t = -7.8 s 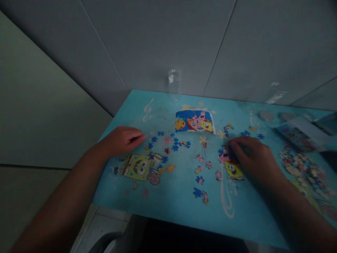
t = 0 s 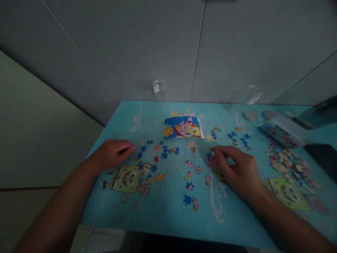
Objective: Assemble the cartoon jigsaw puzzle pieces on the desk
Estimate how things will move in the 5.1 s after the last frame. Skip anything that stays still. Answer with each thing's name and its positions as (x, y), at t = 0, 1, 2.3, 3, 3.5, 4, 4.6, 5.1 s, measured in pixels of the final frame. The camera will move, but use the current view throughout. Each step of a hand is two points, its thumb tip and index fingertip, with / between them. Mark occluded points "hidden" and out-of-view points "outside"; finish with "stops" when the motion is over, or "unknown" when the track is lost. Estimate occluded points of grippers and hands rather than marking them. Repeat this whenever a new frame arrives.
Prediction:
left hand: (133, 150)/(125, 155) (133, 149)/(125, 155) (133, 149)/(125, 155) (133, 150)/(126, 155) (134, 150)/(126, 155) (135, 148)/(135, 149) (155, 154)/(159, 151) (177, 155)/(179, 150)
right hand: (216, 155)/(212, 151) (214, 156)/(210, 154) (201, 177)/(195, 173) (188, 209)/(184, 197) (188, 206)/(183, 199) (189, 198)/(182, 195) (199, 185)/(188, 179) (194, 195)/(184, 190)

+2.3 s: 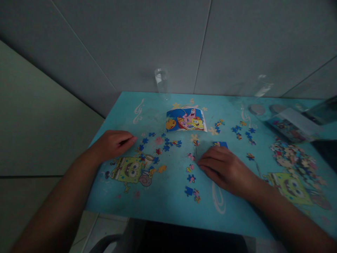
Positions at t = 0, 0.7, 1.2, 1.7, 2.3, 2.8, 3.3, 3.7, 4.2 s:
small blue puzzle piece: (179, 143) (179, 143) (179, 143) (179, 143) (179, 143) (178, 144) (182, 160) (185, 164) (183, 165)
left hand: (135, 141)/(126, 146) (135, 141)/(128, 146) (135, 141)/(127, 147) (136, 140)/(136, 141) (157, 146)/(161, 143) (179, 148)/(181, 143) (182, 164)/(183, 159) (185, 184)/(189, 184) (168, 156)/(177, 152)
right hand: (204, 169)/(197, 166) (190, 200)/(186, 189) (189, 197)/(185, 190) (191, 190)/(184, 186) (202, 178)/(190, 171) (196, 186)/(186, 182) (196, 188)/(187, 184) (205, 178)/(193, 174) (206, 178)/(193, 171)

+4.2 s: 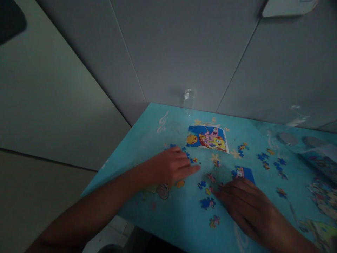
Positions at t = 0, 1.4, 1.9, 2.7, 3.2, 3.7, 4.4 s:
left hand: (189, 172)/(198, 170) (173, 148)/(178, 147) (172, 147)/(177, 145) (173, 149)/(178, 147) (175, 160)/(182, 155) (173, 173)/(177, 168) (172, 176)/(179, 173)
right hand: (228, 207)/(215, 195) (227, 205)/(216, 194) (228, 205)/(215, 194) (228, 205)/(215, 194) (226, 214)/(213, 207) (222, 211)/(211, 204) (221, 212)/(210, 204)

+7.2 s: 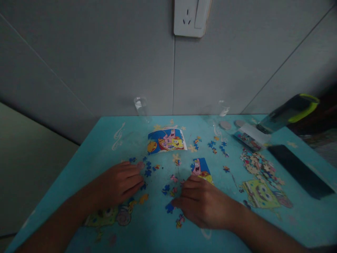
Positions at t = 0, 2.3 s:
left hand: (139, 183)/(142, 183) (164, 249)/outside
right hand: (179, 208)/(172, 205) (192, 195)/(179, 190)

